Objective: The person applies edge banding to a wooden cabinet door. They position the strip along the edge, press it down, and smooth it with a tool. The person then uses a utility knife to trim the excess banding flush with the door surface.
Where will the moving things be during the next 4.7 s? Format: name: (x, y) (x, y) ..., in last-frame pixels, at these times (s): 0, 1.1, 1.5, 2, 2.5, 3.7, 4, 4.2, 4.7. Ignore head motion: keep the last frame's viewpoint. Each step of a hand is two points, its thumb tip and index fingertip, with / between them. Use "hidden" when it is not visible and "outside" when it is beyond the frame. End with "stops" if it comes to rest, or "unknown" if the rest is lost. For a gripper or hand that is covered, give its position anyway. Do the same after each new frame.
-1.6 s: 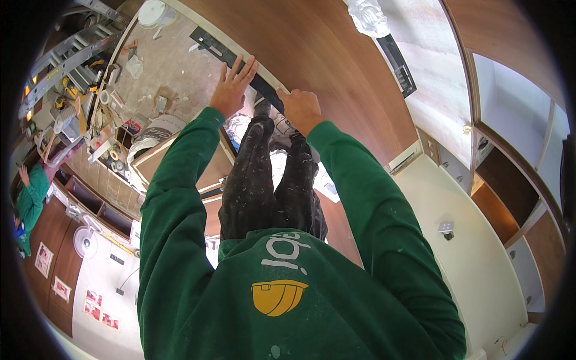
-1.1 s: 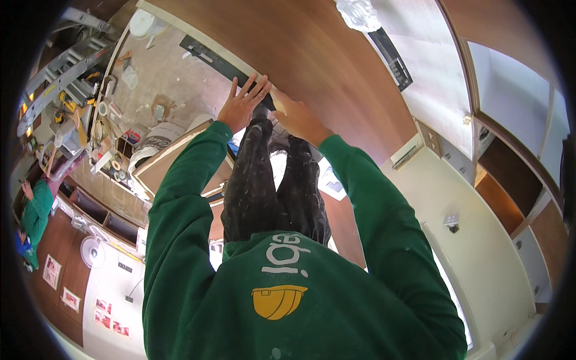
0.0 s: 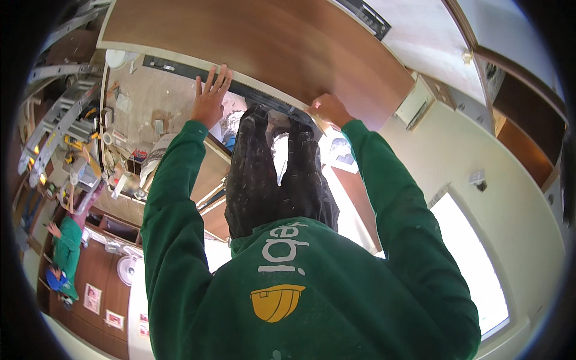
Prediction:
roll of cream masking tape: (320, 121) (314, 125) (314, 125) (314, 125) (314, 125) (313, 127) (316, 138) (319, 141) (316, 125)
right hand: (309, 112)/(314, 112) (306, 110)/(313, 105) (306, 110)/(314, 104) (304, 111)/(314, 104) (304, 110)/(314, 104) (302, 112)/(309, 110) (304, 124)/(311, 125) (303, 123)/(311, 125) (306, 113)/(312, 113)

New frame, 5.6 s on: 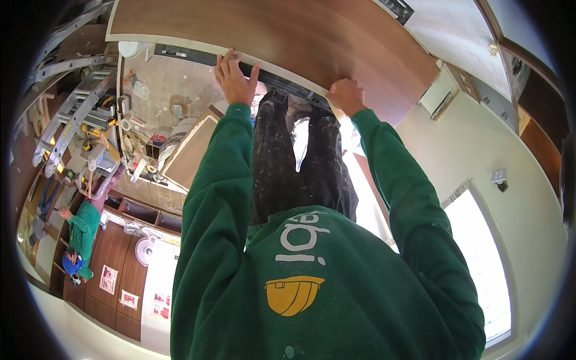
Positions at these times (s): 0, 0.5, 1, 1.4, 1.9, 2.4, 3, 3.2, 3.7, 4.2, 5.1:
left hand: (260, 65)/(241, 56) (259, 65)/(240, 57) (259, 65)/(240, 56) (262, 66)/(241, 55) (314, 111)/(310, 83) unknown

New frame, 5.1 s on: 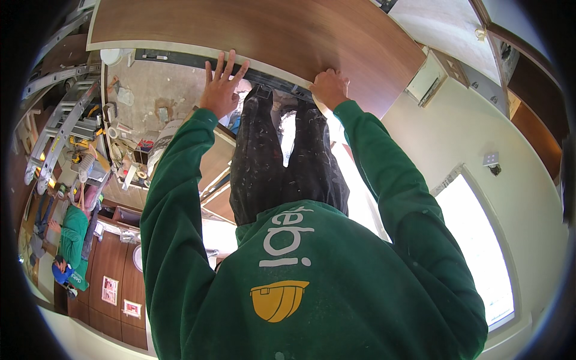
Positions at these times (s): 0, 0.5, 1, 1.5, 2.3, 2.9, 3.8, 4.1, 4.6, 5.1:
roll of cream masking tape: (320, 104) (319, 103) (303, 104) (376, 133) (377, 122) hidden hidden hidden hidden hidden
left hand: (234, 92)/(250, 60) (290, 108)/(305, 80) (284, 107)/(303, 83) (271, 106)/(298, 79) (287, 88)/(303, 74) (330, 92)/(335, 83) (325, 89)/(330, 84) stops
right hand: (312, 87)/(320, 82) (310, 86)/(321, 82) (303, 116)/(316, 90) (371, 136)/(376, 124) (373, 119)/(374, 117) (373, 117)/(379, 117) stops

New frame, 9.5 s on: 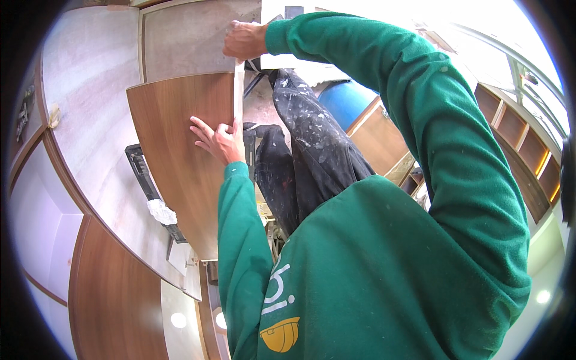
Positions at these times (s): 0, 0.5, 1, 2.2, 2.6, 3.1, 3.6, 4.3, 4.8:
roll of cream masking tape: hidden (224, 59) (225, 54) (227, 60) (227, 60) (227, 60) (227, 60) (238, 66) (235, 55)
small metal scraper blade: hidden (254, 21) (254, 21) (254, 21) (253, 31) (259, 38) (190, 121) (178, 132) (159, 147)
left hand: (239, 121)/(225, 125) (241, 79)/(190, 87) (233, 162)/(201, 177) (241, 137)/(220, 159) unknown
right hand: (241, 62)/(239, 51) (241, 71)/(240, 61) (242, 60)/(234, 52) (311, 27)/(317, 23) (283, 48)/(304, 50) (288, 60)/(294, 50) (284, 111)/(273, 100) (254, 65)/(242, 70) (255, 54)/(241, 48)

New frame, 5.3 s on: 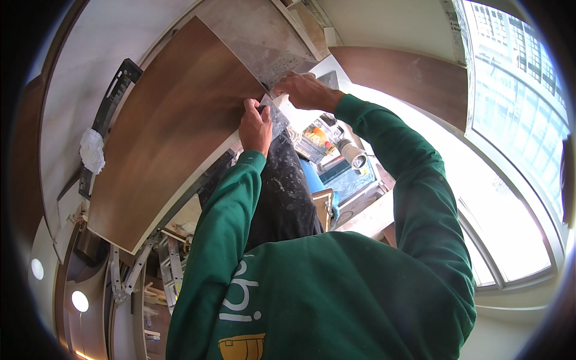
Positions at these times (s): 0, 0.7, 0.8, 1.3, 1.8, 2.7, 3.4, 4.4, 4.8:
roll of cream masking tape: (284, 92) (280, 95) (281, 95) (281, 97) (280, 102) (336, 158) (334, 128) (206, 129) (152, 179)
small metal scraper blade: (275, 118) (276, 119) (277, 119) (277, 119) (275, 120) (279, 145) (203, 159) (145, 218) (144, 259)
left hand: (268, 107)/(256, 104) (268, 104)/(256, 104) (268, 104)/(256, 104) (268, 104)/(256, 105) (268, 107)/(256, 105) (282, 135)/(271, 102) (194, 158)/(177, 157) (138, 227)/(136, 223) (134, 263)/(133, 259)
right hand: (289, 96)/(280, 92) (281, 100)/(279, 95) (281, 100)/(280, 96) (280, 101)/(279, 99) (279, 105)/(282, 104) (326, 162)/(327, 158) (340, 120)/(341, 94) (226, 119)/(203, 107) (140, 160)/(150, 154)

